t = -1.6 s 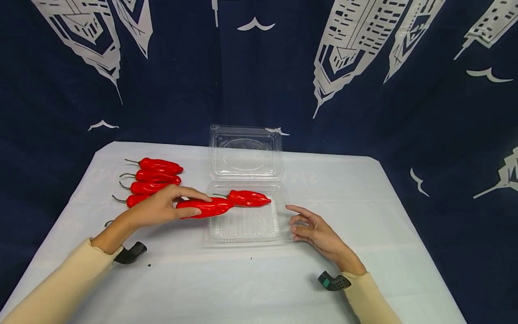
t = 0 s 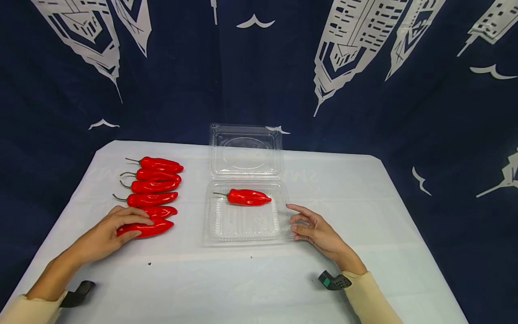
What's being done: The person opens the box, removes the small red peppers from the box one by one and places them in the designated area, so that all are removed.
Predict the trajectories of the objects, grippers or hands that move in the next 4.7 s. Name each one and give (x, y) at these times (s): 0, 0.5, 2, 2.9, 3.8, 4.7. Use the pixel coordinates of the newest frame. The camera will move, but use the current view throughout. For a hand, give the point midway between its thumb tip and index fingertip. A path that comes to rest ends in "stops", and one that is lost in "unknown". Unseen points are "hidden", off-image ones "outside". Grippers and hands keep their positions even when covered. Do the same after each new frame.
left hand: (153, 230) (150, 232) (200, 192) (255, 196) (254, 206) (256, 204)

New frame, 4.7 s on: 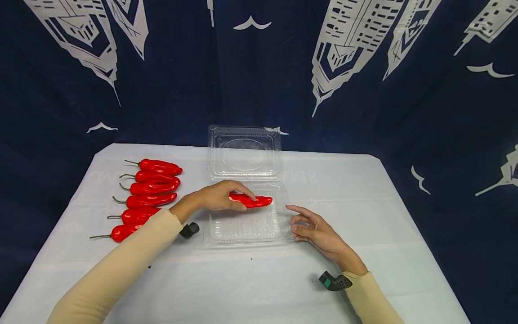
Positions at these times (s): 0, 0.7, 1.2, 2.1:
red pepper: (249, 201) (218, 175) (181, 151) (170, 153)
left hand: (256, 206) (225, 178) (188, 154) (174, 154)

